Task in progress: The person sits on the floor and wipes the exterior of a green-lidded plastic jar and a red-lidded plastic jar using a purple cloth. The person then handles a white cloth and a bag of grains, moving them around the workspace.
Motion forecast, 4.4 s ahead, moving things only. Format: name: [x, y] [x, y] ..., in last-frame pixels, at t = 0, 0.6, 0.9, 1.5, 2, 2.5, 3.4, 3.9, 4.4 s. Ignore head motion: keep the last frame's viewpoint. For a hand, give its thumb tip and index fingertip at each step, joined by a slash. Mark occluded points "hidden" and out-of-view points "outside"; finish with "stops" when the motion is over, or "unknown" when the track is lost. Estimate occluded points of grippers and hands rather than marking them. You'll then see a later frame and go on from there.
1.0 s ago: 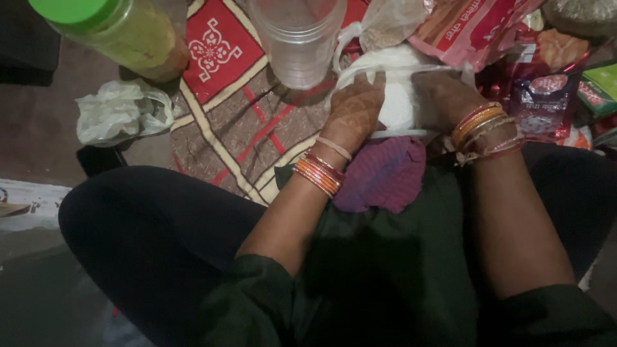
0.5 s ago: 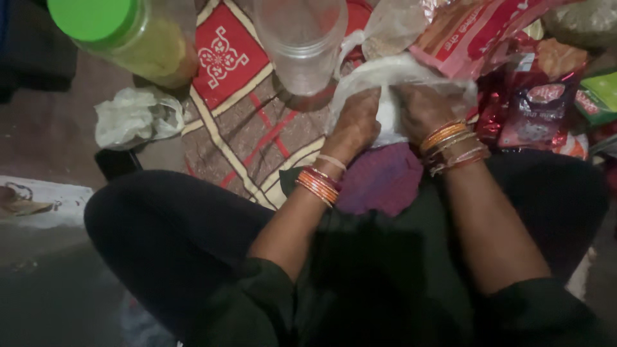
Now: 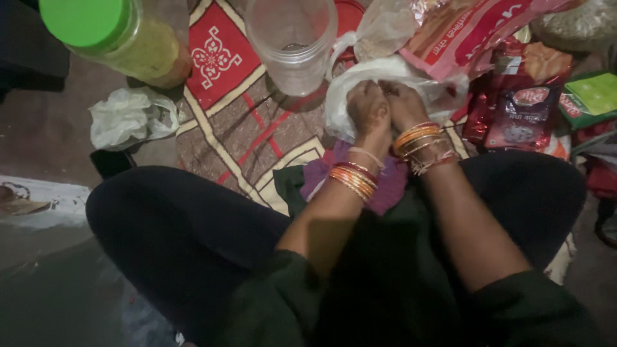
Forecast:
handful of white granules: hidden [390, 119] [391, 115] [350, 33] [325, 39] hidden hidden [273, 75] [273, 75]
left hand: [374, 83]/[377, 84] [362, 90]/[389, 89] [362, 86]/[393, 84] [305, 3]/outside [322, 37]/[321, 32] outside [313, 20]/[320, 22] [359, 12]/[373, 18] [381, 106]/[380, 112]
right hand: [383, 94]/[382, 83] [416, 97]/[400, 92] [422, 91]/[404, 85] outside [330, 19]/[322, 18] [336, 3]/[326, 13] [318, 21]/[305, 35] [393, 41]/[377, 33] [395, 105]/[386, 108]

